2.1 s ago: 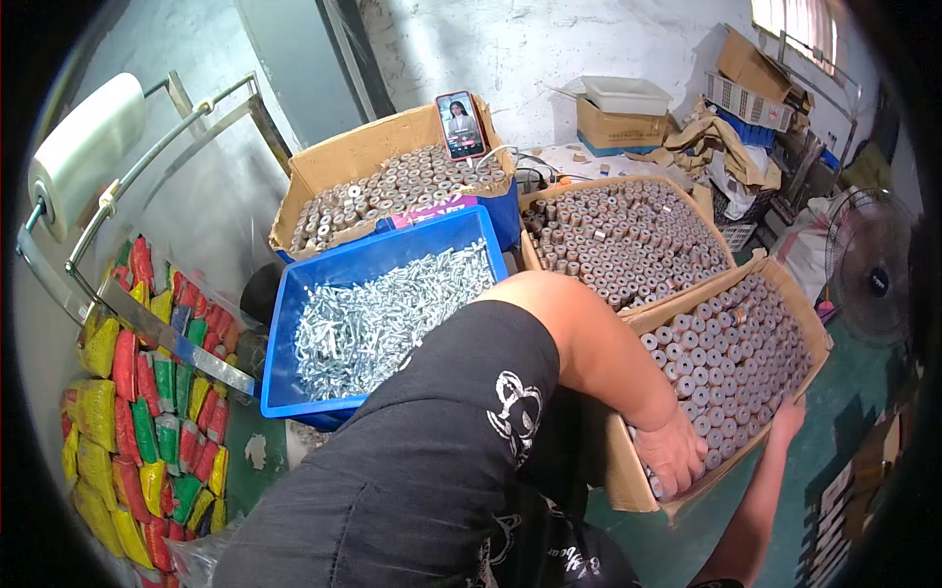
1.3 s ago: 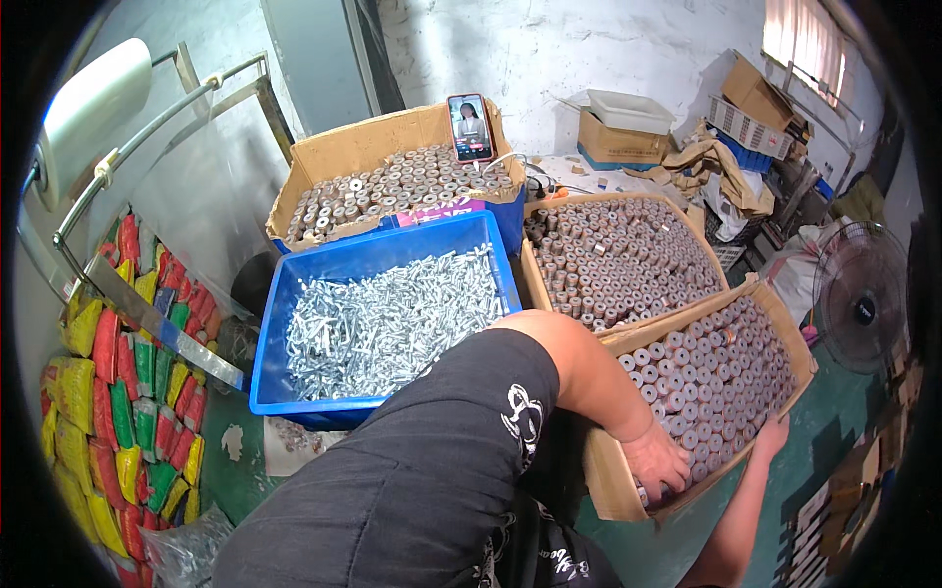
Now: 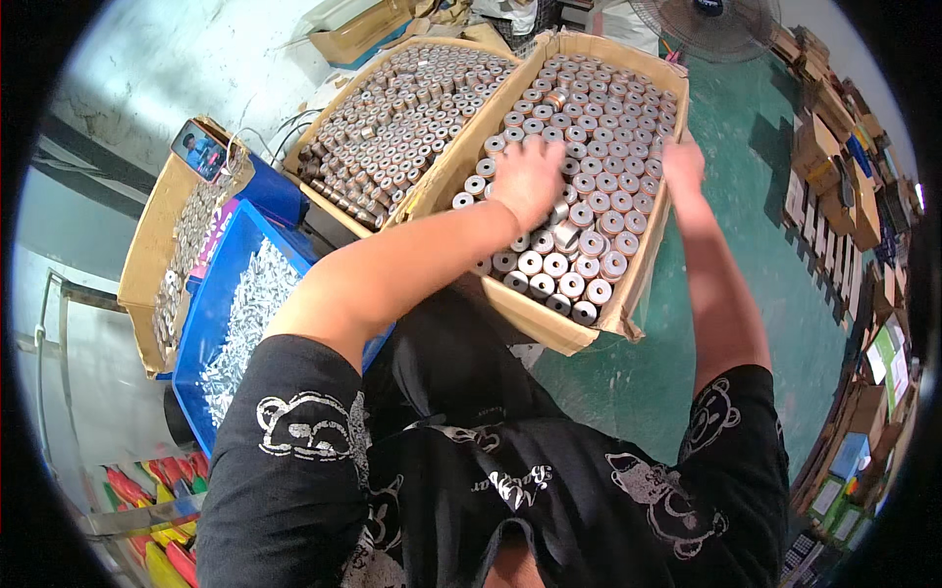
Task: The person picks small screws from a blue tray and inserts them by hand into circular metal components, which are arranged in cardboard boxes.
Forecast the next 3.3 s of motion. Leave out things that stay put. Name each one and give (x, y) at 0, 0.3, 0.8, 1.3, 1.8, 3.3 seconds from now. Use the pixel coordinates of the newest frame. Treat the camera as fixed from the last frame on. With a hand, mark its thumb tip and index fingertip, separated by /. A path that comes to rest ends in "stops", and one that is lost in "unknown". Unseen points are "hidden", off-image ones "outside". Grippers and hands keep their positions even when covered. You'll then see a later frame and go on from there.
round metal component: (565, 235) (565, 235) (527, 255) (360, 115) (362, 112) hidden
left hand: (550, 175)/(556, 150) (554, 174)/(573, 151) (475, 228)/(482, 187) (245, 456)/(233, 435) (252, 447)/(254, 444) (244, 440)/(253, 444)
right hand: (666, 136)/(679, 131) (664, 133)/(679, 132) (572, 275)/(553, 265) (377, 119)/(383, 106) (363, 87)/(361, 99) (302, 305)/(283, 293)

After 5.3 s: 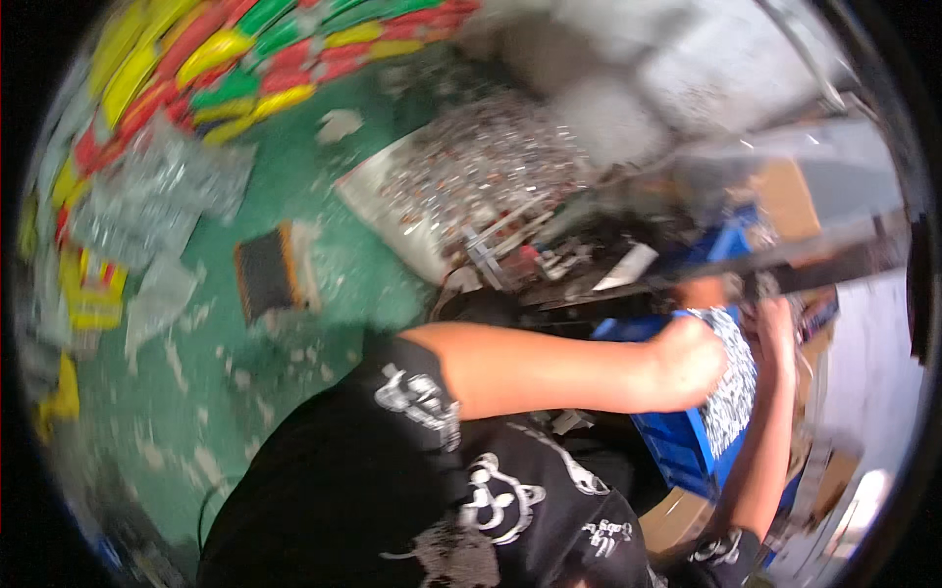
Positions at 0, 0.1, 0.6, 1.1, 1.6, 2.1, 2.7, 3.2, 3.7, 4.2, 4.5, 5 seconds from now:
round metal component: hidden hidden hidden (672, 553) (723, 525) hidden hidden hidden hidden hidden hidden hidden
left hand: (693, 382)/(686, 378) (694, 381)/(683, 376) (693, 357)/(676, 344) (697, 351)/(673, 338) (693, 354)/(675, 344) (694, 359)/(674, 356) (692, 369)/(671, 363) (697, 382)/(671, 374) (697, 374)/(672, 365) (692, 359)/(670, 347) (696, 358)/(673, 346) (700, 358)/(674, 350)
right hand: (749, 289)/(748, 293) (737, 270)/(736, 269) (764, 409)/(761, 397) (674, 552)/(680, 551) (739, 521)/(736, 519) (729, 511)/(729, 509) (815, 419)/(814, 410) (776, 248)/(766, 228) (708, 183)/(712, 171) (712, 364)/(719, 342) (696, 384)/(707, 362) (726, 369)/(727, 362)

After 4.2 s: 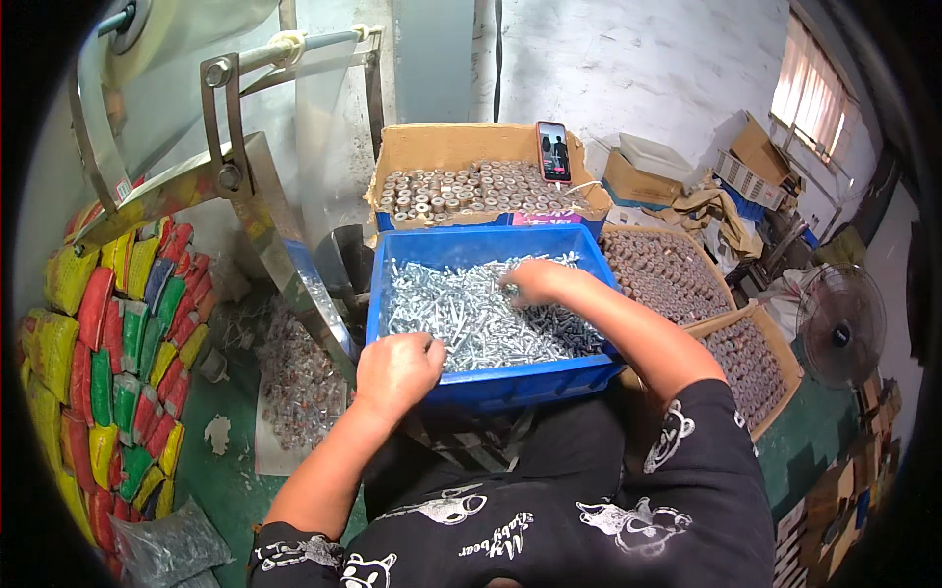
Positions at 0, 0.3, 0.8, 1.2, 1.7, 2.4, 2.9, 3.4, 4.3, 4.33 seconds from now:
small bunch of silver screws: hidden (520, 299) (529, 283) (453, 261) (437, 270) (465, 268) (384, 223) hidden hidden hidden
right hand: (509, 300)/(497, 284) (530, 319)/(516, 300) (531, 283)/(527, 279) (458, 259)/(454, 259) (442, 270)/(437, 269) (472, 272)/(467, 269) (384, 225)/(381, 222) (723, 327)/(723, 322) (640, 276)/(634, 267) (639, 278)/(633, 269)

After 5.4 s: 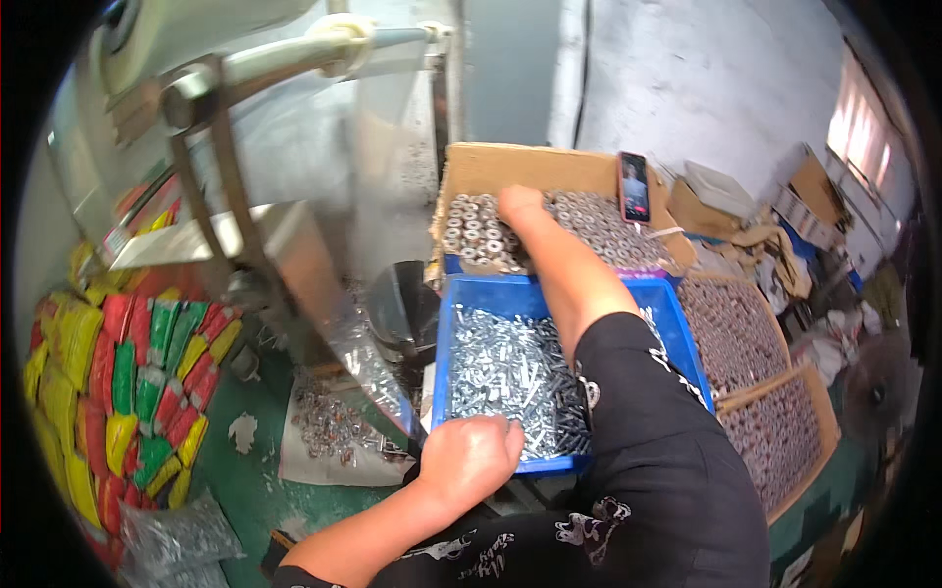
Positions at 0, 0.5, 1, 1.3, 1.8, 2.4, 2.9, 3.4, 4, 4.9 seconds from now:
left hand: (520, 427)/(496, 442) (518, 418)/(495, 430) (500, 415)/(480, 423) (502, 408)/(480, 419) (506, 417)/(486, 431) (512, 432)/(508, 437) (511, 426)/(504, 430) (493, 418)/(476, 426) (491, 414)/(469, 428) (485, 421)/(469, 437)
right hand: (504, 201)/(506, 200) (389, 266)/(403, 268) (596, 368)/(586, 344) (598, 355)/(595, 345) (600, 351)/(600, 346) (576, 376)/(572, 372) (454, 318)/(467, 323) (677, 323)/(667, 313) (743, 401)/(753, 397) (706, 320)/(710, 313)

